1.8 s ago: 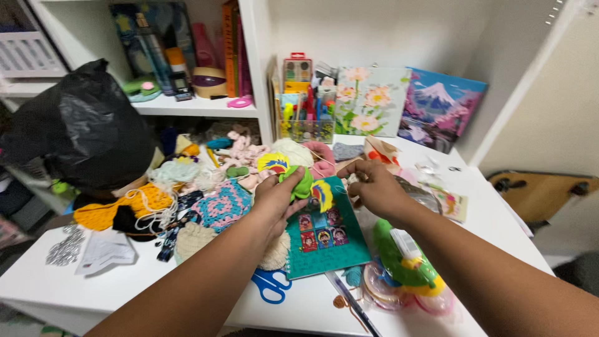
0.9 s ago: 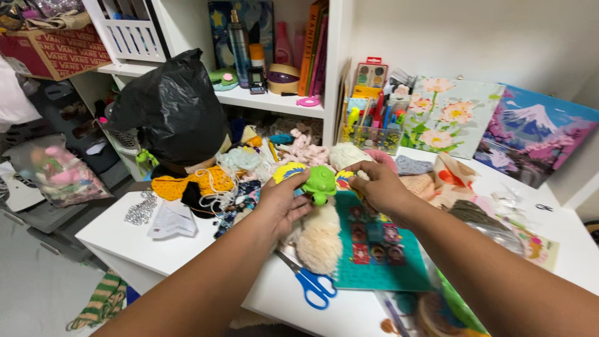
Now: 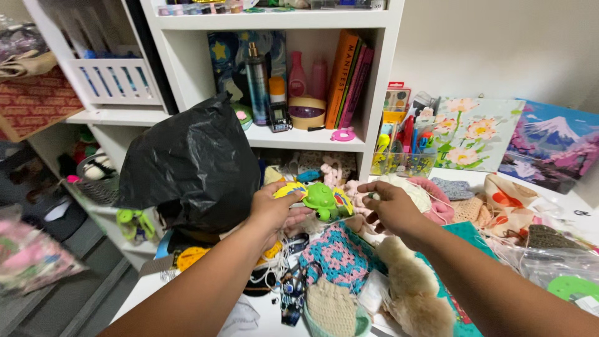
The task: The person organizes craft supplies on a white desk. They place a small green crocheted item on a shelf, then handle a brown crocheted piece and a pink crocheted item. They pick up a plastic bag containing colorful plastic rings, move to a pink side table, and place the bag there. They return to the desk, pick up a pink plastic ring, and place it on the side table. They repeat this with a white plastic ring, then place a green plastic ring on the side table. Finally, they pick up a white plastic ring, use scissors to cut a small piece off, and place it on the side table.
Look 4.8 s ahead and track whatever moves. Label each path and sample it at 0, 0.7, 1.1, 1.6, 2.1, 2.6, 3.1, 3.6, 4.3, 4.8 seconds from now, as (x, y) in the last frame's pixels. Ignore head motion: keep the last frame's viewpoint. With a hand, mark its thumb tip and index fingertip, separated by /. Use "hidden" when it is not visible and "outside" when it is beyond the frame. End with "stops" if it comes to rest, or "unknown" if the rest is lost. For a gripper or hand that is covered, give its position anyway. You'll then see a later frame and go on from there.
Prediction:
green turtle toy with yellow wings: (319, 198) (323, 189) (310, 183) (317, 153) (337, 130) (339, 130) (338, 130) (331, 130) stops
small cream crocheted flower: (373, 197) hidden hidden hidden hidden hidden hidden (392, 194) (348, 240) (290, 291)
left hand: (300, 193)/(293, 181) (294, 177)/(295, 169) (279, 168)/(279, 157) (300, 158)/(276, 127) (336, 133)/(318, 120) (335, 130)/(318, 122) (329, 137)/(336, 122) (333, 153)/(338, 120) (314, 218)/(323, 209) (282, 245)/(292, 233)
right hand: (363, 201)/(358, 194) (320, 219)/(324, 175) (319, 188)/(332, 178) (328, 148)/(328, 155) (382, 159)/(375, 161) (376, 189)/(372, 184) (377, 192)/(372, 190) (390, 200)/(386, 188) (346, 252)/(344, 234) (309, 276)/(307, 254)

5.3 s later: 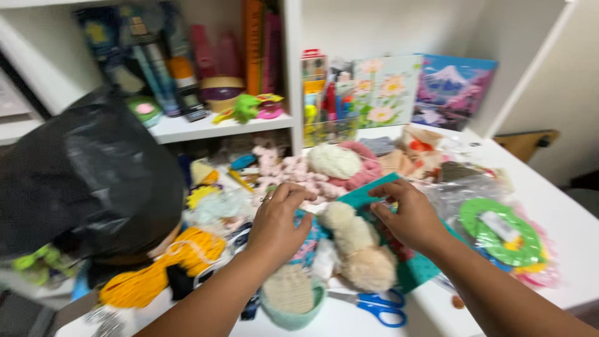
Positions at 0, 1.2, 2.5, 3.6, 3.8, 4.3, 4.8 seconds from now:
white yarn ball: (334, 160) (345, 162) (351, 210) stops
fluffy pink headband: (360, 167) (360, 167) (436, 129) (598, 244) outside outside outside
tan crocheted pouch with pink patch: hidden (375, 155) (351, 166) (528, 157) (583, 171) outside outside
left hand: (310, 216)/(313, 200) (335, 173)/(346, 155) (354, 171)/(345, 159) (514, 155)/(506, 150) (560, 177)/(563, 169) outside (595, 172)/(577, 179)
right hand: (374, 208)/(373, 196) (404, 167)/(398, 159) (465, 134)/(462, 124) outside outside outside outside

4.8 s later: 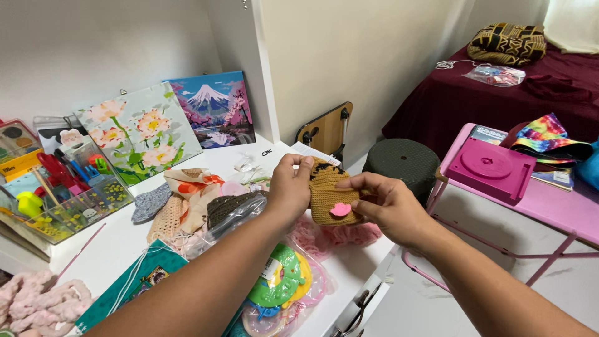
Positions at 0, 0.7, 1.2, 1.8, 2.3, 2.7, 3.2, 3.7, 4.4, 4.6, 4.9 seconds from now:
tan crocheted pouch with pink patch: (335, 195) (350, 209) (351, 217) (359, 205) (347, 200) stops
dark brown crocheted piece: (233, 209) (233, 209) (233, 209) (233, 209) (233, 209) (239, 198) (229, 169) (230, 205) (165, 225) (121, 232) outside
bag of green, yellow and blue plastic rings: (278, 277) (278, 277) (278, 277) (278, 277) (278, 277) (278, 277) (278, 277) (278, 277) (278, 277) (278, 277) (264, 261)
left hand: (310, 159)/(307, 166) (347, 203)/(346, 199) (341, 211)/(349, 207) (325, 206)/(330, 195) (277, 210)/(281, 196) (234, 207)/(225, 196) (203, 154)/(214, 144) (217, 196)/(227, 191) (149, 220)/(165, 216) (105, 229)/(122, 222) outside
right hand: (353, 204)/(340, 189) (360, 207)/(357, 186) (364, 216)/(365, 207) (375, 214)/(368, 190) (360, 203)/(357, 187) (320, 193)/(317, 177) (265, 156)/(260, 157) (304, 177)/(300, 160) (299, 198)/(300, 191) (267, 232)/(274, 194) (259, 245)/(268, 195)

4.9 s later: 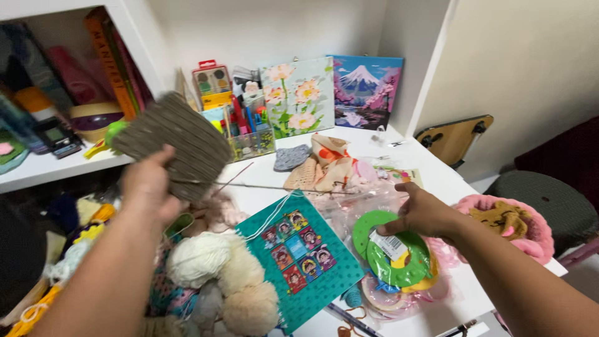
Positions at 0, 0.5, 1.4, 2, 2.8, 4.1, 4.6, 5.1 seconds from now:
dark brown crocheted piece: (175, 146) (10, 131) (263, 226) (250, 221) stops
bag of green, yellow and blue plastic rings: (392, 248) (388, 213) (397, 217) (414, 216) (247, 209) (304, 253) (339, 298) (336, 294)
clear bag of ribbon spools: (402, 290) (402, 290) (402, 290) (402, 290) (402, 290) (402, 290) (406, 274) (439, 264)
left hand: (170, 145)/(179, 139) (3, 137)/(13, 120) (260, 205)/(241, 173) (320, 187)/(318, 190) (37, 189)/(53, 189) (304, 228)/(299, 216) (318, 263)/(305, 251) (312, 259)/(301, 251)
right hand: (382, 231)/(397, 188) (393, 173)/(392, 147) (408, 177)/(410, 154) (426, 178)/(430, 152) (277, 162)/(277, 144) (424, 249)/(433, 227) (402, 236)/(405, 242) (426, 206)/(428, 208)

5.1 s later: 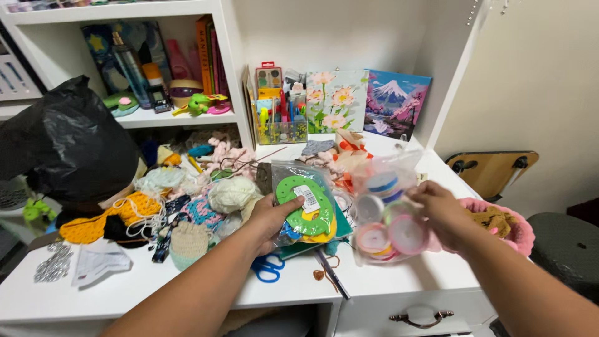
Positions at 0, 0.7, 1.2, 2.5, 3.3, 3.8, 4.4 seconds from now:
bag of green, yellow and blue plastic rings: (303, 205) (293, 189) hidden hidden hidden hidden hidden
clear bag of ribbon spools: (389, 213) (317, 162) (266, 168) (226, 190) (180, 222) (141, 235) (12, 241)
left hand: (302, 199)/(298, 198) (284, 153)/(307, 165) (271, 173)/(282, 174) (235, 180)/(248, 179) (182, 240)/(172, 213) (137, 255)/(125, 225) (0, 260)/(12, 231)
right hand: (413, 193)/(415, 197) (362, 138)/(360, 143) (300, 167)/(309, 150) (262, 175)/(268, 174) (203, 195)/(205, 191) (161, 208)/(163, 201) (48, 209)/(59, 205)

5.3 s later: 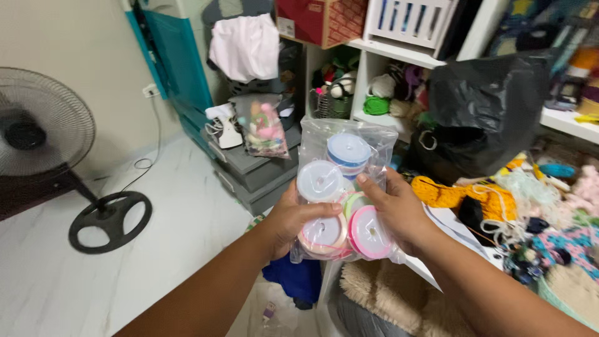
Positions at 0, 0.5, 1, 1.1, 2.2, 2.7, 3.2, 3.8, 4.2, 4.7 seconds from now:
clear bag of ribbon spools: (344, 193) (304, 182) (312, 144) (319, 143) (439, 205) (570, 300) outside hidden hidden hidden
left hand: (337, 209)/(329, 179) (297, 196)/(291, 173) (307, 154)/(304, 138) (314, 153)/(311, 137) (420, 204)/(433, 186) (548, 249)/(557, 260) outside unknown
right hand: (362, 177)/(357, 173) (320, 164)/(316, 163) (319, 141)/(322, 126) (325, 142)/(328, 126) (439, 213)/(476, 195) outside outside unknown

